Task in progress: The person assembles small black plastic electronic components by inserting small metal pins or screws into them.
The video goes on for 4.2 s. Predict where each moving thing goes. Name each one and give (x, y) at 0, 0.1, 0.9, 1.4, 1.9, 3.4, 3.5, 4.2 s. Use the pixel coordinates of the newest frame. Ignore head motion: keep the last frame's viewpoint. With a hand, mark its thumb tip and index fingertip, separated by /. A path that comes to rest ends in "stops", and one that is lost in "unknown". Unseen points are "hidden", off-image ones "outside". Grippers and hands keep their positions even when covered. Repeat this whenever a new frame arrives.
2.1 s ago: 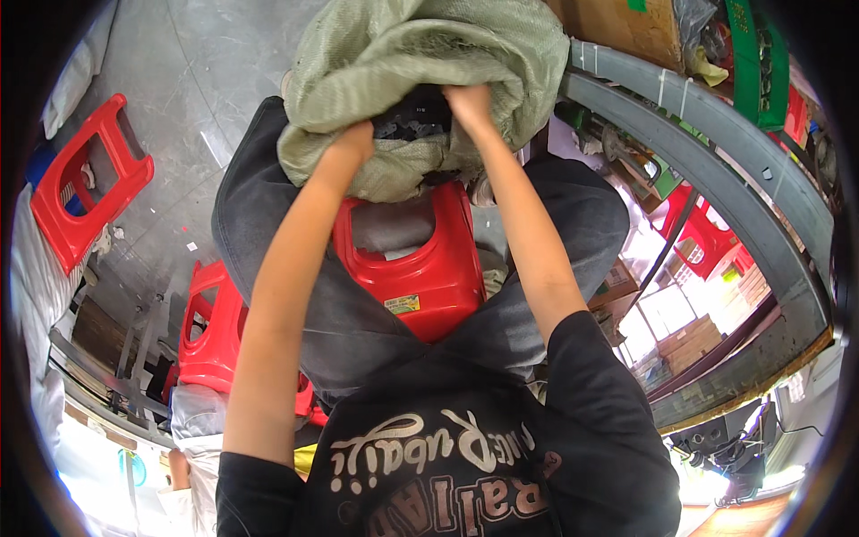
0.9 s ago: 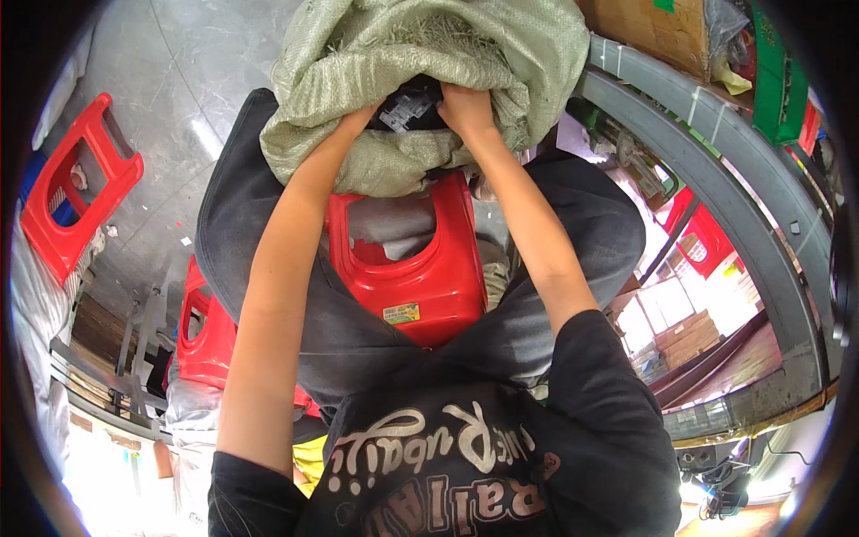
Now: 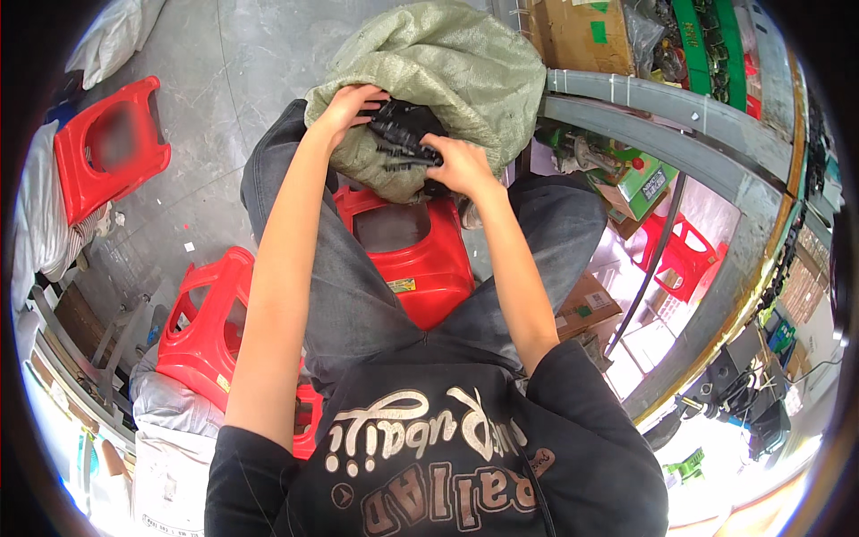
green woven sack: (432, 83) (432, 88) (438, 108) (438, 108) (438, 108) (427, 113) stops
bunch of black plastic parts: (404, 133) (399, 139) (554, 112) (807, 281) (788, 233) hidden hidden hidden
left hand: (381, 84)/(385, 87) (387, 85)/(384, 87) (412, 100)/(427, 86) (364, 118)/(375, 114) (369, 126)/(376, 124) (390, 153)/(385, 131) (390, 152)/(385, 130) (377, 144)/(368, 125)
right hand: (430, 173)/(424, 145) (423, 183)/(411, 157) (497, 155)/(536, 110) (812, 278)/(809, 279) (813, 251)/(800, 304) (405, 127)/(404, 107) (406, 127)/(406, 108) (403, 174)/(405, 145)

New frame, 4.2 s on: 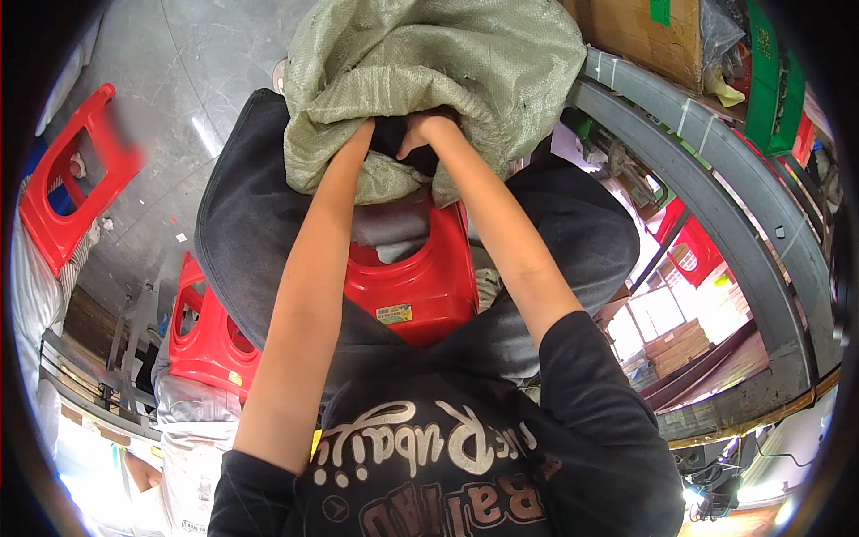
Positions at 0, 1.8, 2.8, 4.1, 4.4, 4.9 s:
green woven sack: (429, 81) (421, 80) (416, 87) (485, 469) stops
bunch of black plastic parts: hidden hidden (479, 180) hidden hidden (795, 326)
small handful of black plastic parts: hidden hidden (375, 195) hidden (814, 402) (812, 374)
left hand: (371, 117)/(358, 96) (360, 116)/(355, 107) (362, 179)/(358, 167) unknown
right hand: (400, 161)/(403, 120) (437, 44)/(460, 5) (440, 143)/(456, 94) unknown

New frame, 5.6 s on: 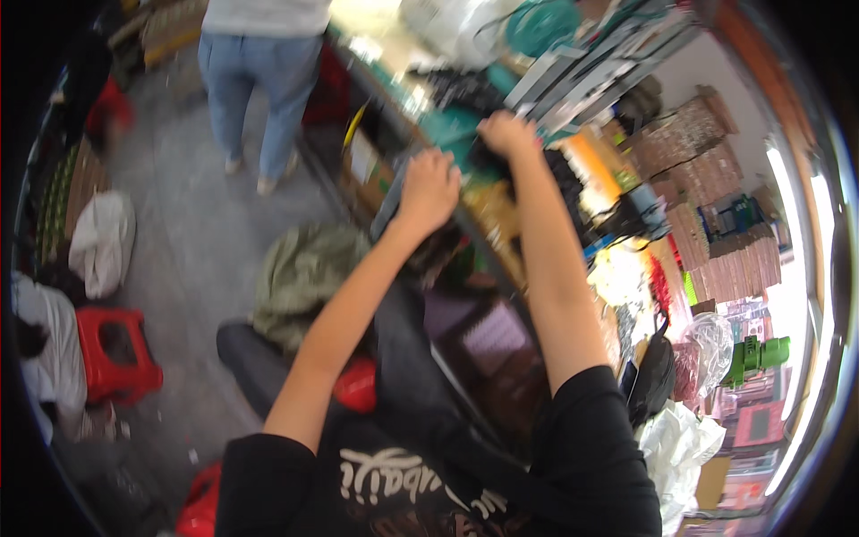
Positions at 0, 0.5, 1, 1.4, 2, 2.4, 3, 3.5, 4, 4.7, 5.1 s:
green woven sack: (306, 279) (309, 279) (313, 272) (315, 284) (316, 287) stops
bunch of black plastic parts: hidden hidden hidden hidden hidden (322, 314) (323, 315) (333, 318) (334, 321) (332, 281) (493, 111)
left hand: (454, 172)/(446, 156) (315, 328)/(316, 323) (299, 270)/(297, 270) (311, 325)/(311, 317) (291, 301)/(287, 308) (289, 298)/(291, 304) (281, 299)/(286, 297) (316, 314)/(321, 324) (329, 327)/(329, 329) (326, 307)/(318, 296) (475, 112)/(473, 120)
right hand: (486, 122)/(498, 121) (331, 315)/(329, 319) (342, 261)/(343, 265) (321, 309)/(325, 302) (310, 275)/(316, 274) (319, 265)/(322, 264) (324, 276)/(321, 278) (321, 312)/(324, 321) (336, 331)/(335, 332) (332, 314)/(353, 290) (481, 124)/(497, 122)

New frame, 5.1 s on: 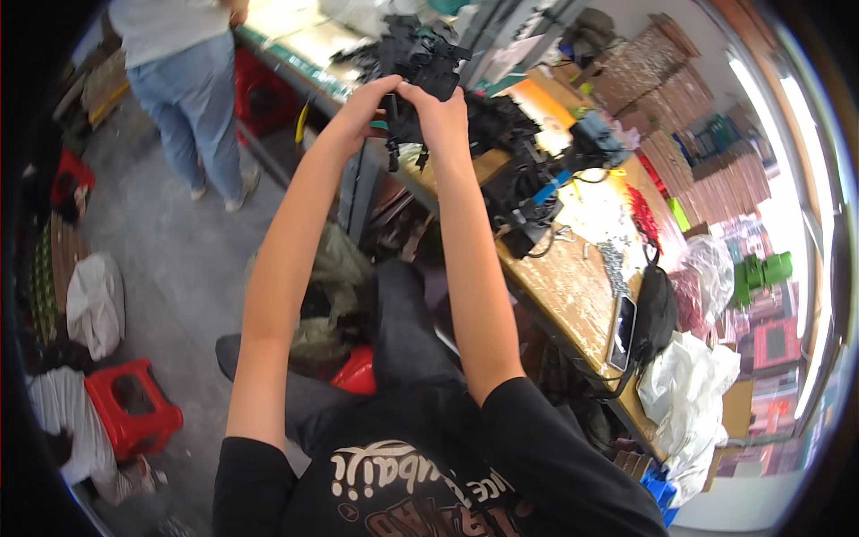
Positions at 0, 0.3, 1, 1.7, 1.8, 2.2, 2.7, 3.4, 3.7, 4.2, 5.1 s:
bunch of black plastic parts: (419, 74) (486, 95) (478, 112) hidden hidden hidden hidden hidden hidden hidden hidden
black plastic chassis piece: hidden hidden hidden hidden hidden (421, 124) (360, 122) (367, 99) (377, 105) (380, 239) (452, 303)
left hand: (398, 79)/(401, 89) (484, 84)/(476, 95) (467, 94)/(455, 88) (443, 150)/(463, 134) (432, 142)/(448, 128) (414, 137)/(424, 131) (377, 123)/(369, 116) (392, 110)/(381, 108) (402, 113)/(392, 109) (396, 251)/(400, 243) (449, 284)/(473, 277)
right hand: (408, 90)/(427, 84) (475, 81)/(495, 108) (495, 87)/(521, 106) (586, 285)/(591, 279) (582, 278)/(586, 272) (584, 277)/(585, 273) (580, 277)/(582, 272) (568, 290)/(575, 279) (596, 296)/(605, 289) (616, 296)/(617, 300) (611, 308)/(612, 308)

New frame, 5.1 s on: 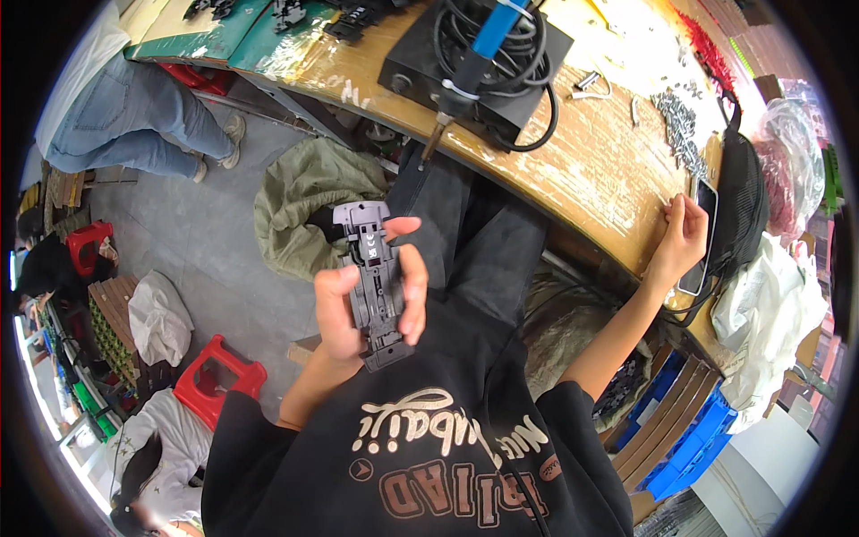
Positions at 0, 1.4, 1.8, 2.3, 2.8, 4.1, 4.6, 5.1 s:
black plastic chassis piece: (373, 285) (441, 300) (452, 298) (435, 286) (408, 311) (420, 241) (418, 235) (418, 231)
left hand: (352, 266)/(414, 217) (453, 319)/(456, 272) (455, 320)/(459, 275) (427, 299)/(441, 265) (422, 300)/(449, 285) (432, 211)/(425, 194) (431, 205)/(422, 190) (431, 200)/(422, 187)
right hand: (678, 199)/(680, 196) (482, 283)/(480, 271) (485, 287)/(489, 276) (469, 281)/(465, 265) (456, 278)/(450, 266) (422, 264)/(433, 250) (420, 257)/(431, 245) (421, 254)/(432, 241)

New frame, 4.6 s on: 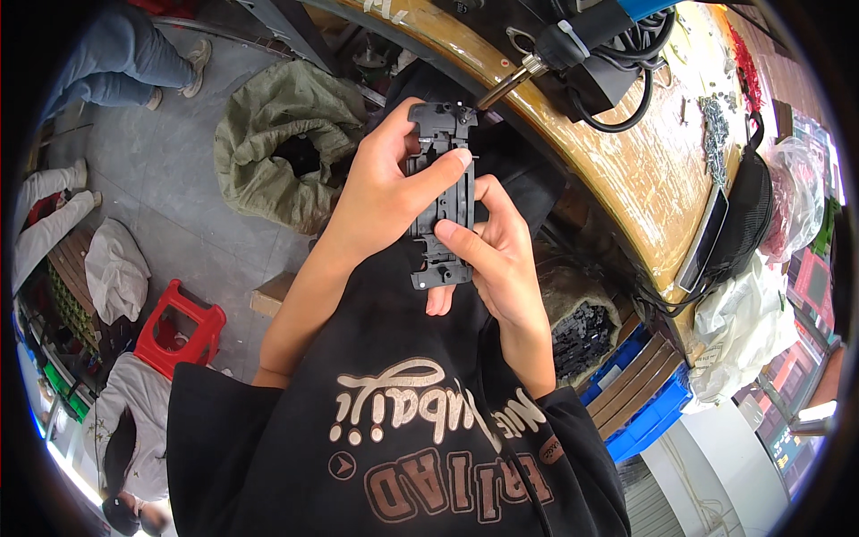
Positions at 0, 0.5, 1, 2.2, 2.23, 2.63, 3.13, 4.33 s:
black plastic chassis piece: (442, 195) (443, 190) (440, 199) (440, 188) (438, 189) (530, 262) hidden hidden
left hand: (464, 158)/(452, 137) (466, 153)/(454, 133) (460, 164)/(449, 142) (463, 155)/(452, 132) (463, 157)/(452, 132) (415, 214)/(416, 182) (314, 128)/(309, 109) outside
right hand: (445, 224)/(455, 207) (447, 221)/(457, 204) (442, 230)/(453, 211) (439, 220)/(453, 203) (438, 220)/(452, 205) (524, 279)/(540, 279) (581, 363)/(580, 369) (700, 181)/(716, 174)

